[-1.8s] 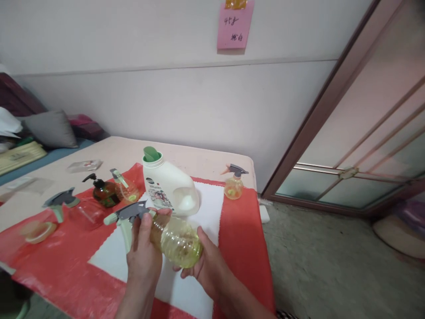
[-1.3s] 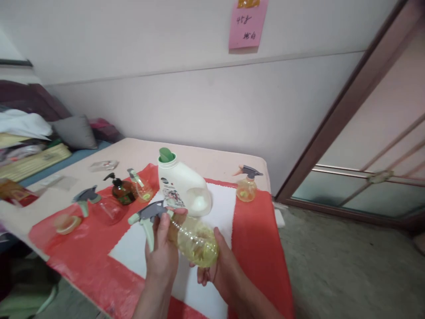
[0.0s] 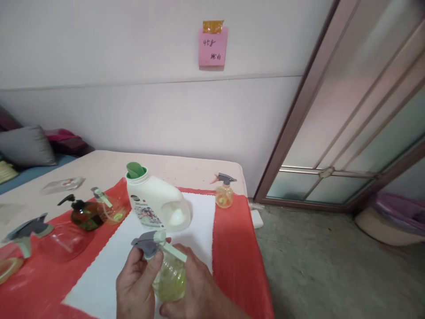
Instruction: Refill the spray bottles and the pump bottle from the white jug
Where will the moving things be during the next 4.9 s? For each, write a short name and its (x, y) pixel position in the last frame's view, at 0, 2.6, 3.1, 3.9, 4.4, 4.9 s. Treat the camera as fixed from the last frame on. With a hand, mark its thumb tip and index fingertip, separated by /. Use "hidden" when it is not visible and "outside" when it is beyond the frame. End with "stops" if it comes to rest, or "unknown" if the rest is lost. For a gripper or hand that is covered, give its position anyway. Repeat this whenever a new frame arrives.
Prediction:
round yellow spray bottle: (170, 277) (240, 208) stops
yellow-green spray bottle body: (114, 211) hidden (139, 244) (153, 284) (152, 285) (162, 270)
gray and pale green spray head with tube: (99, 194) hidden (59, 225) (100, 242) (105, 238) outside
right hand: outside/(169, 248) (196, 235)/(197, 235) (190, 236)/(178, 245) (174, 269)/(164, 255) (161, 305)/(156, 258) (164, 294)/(171, 252)

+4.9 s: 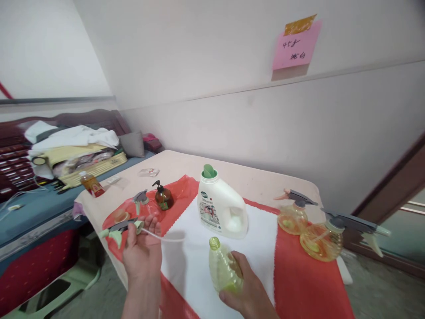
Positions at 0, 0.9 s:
yellow-green spray bottle body: (224, 269) (216, 277)
gray and pale green spray head with tube: (124, 227) (136, 223)
left hand: (131, 222)/(142, 218) (144, 220)/(152, 218)
right hand: (224, 292)/(229, 255) (224, 305)/(221, 258)

